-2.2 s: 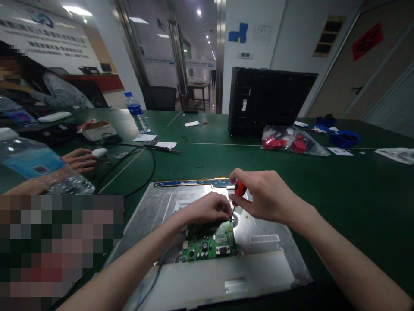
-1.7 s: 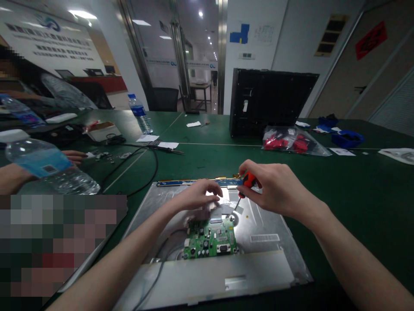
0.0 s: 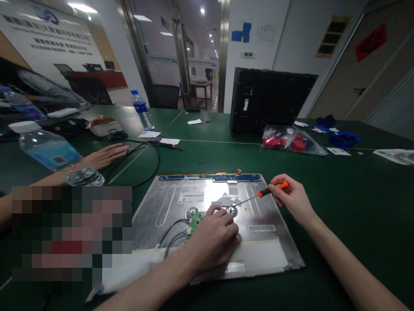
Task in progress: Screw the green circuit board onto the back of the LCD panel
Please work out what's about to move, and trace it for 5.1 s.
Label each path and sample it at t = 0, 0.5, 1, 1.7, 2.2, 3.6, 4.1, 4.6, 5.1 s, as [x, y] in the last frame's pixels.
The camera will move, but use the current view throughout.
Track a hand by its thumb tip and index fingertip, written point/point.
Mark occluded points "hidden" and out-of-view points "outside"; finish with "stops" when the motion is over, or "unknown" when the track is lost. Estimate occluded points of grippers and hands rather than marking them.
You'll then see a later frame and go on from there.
orange and black screwdriver: [264, 192] [267, 192] [271, 195] [248, 217] stops
right hand: [267, 187]/[271, 186] [272, 184]/[276, 184] [277, 187]/[281, 183] [240, 226]/[243, 216] [239, 225]/[241, 215] [249, 225]/[242, 216] [249, 225]/[241, 216] [252, 220]/[240, 212] [250, 220]/[239, 211]

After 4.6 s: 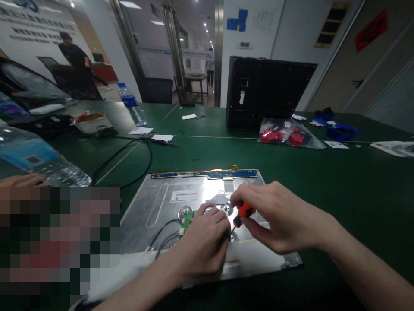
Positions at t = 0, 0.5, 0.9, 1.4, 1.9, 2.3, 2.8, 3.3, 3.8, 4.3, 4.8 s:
right hand: [246, 221]/[233, 213] [244, 222]/[232, 212] [241, 224]/[239, 216] [242, 217]/[237, 212] [243, 224]/[239, 213] [237, 221]/[239, 212] [240, 222]/[237, 213] [244, 226]/[240, 217] [247, 225]/[239, 214] [247, 224]/[237, 216] [246, 221]/[237, 216]

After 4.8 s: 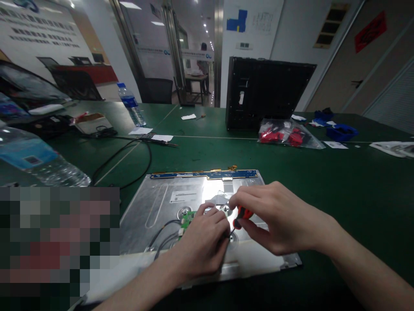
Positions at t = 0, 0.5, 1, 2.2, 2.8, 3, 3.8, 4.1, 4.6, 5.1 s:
orange and black screwdriver: [241, 217] [241, 218] [242, 218] [239, 217] [242, 220] [239, 221] [239, 225] [241, 220] [238, 220] [238, 225]
right hand: [244, 222]/[236, 216] [242, 222]/[235, 218] [238, 222]/[235, 215] [240, 223]/[233, 216] [233, 229]/[235, 218] [243, 231]/[230, 224] [237, 236]/[232, 226] [233, 223]/[238, 218] [231, 227]/[233, 216] [229, 245]/[234, 225]

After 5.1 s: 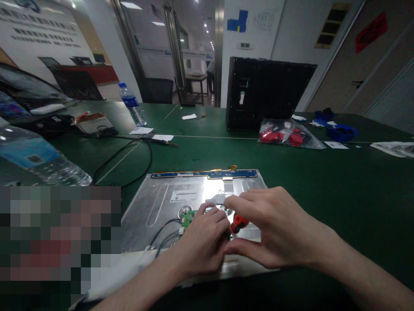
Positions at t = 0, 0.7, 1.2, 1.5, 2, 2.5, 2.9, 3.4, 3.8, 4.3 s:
orange and black screwdriver: [238, 224] [243, 216] [242, 215] [244, 212] [245, 210] [246, 215] [246, 216] [242, 218] [241, 216] [243, 214]
right hand: [229, 243]/[234, 223] [241, 222]/[232, 204] [234, 220]/[229, 209] [231, 221]/[239, 207] [234, 214]/[240, 206] [239, 218]/[235, 204] [241, 223]/[236, 207] [234, 227]/[237, 209] [235, 229]/[239, 215] [231, 225]/[239, 213]

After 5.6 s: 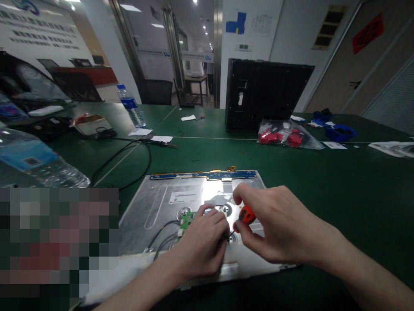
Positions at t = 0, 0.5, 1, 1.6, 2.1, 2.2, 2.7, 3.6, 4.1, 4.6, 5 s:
right hand: [242, 221]/[237, 209] [235, 229]/[236, 211] [235, 217]/[235, 205] [235, 222]/[234, 205] [232, 221]/[233, 202] [237, 219]/[233, 204] [241, 224]/[235, 209] [236, 221]/[235, 209] [232, 223]/[233, 208] [236, 218]/[231, 208] [231, 221]/[236, 211]

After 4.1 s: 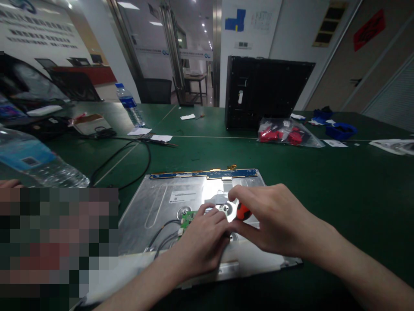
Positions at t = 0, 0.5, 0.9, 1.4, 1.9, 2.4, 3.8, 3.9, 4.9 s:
right hand: [232, 222]/[233, 207] [236, 217]/[231, 207] [231, 220]/[236, 210] [243, 225]/[232, 213] [237, 220]/[230, 209] [240, 216]/[235, 206] [240, 220]/[242, 213] [237, 221]/[239, 214] [230, 225]/[227, 206]

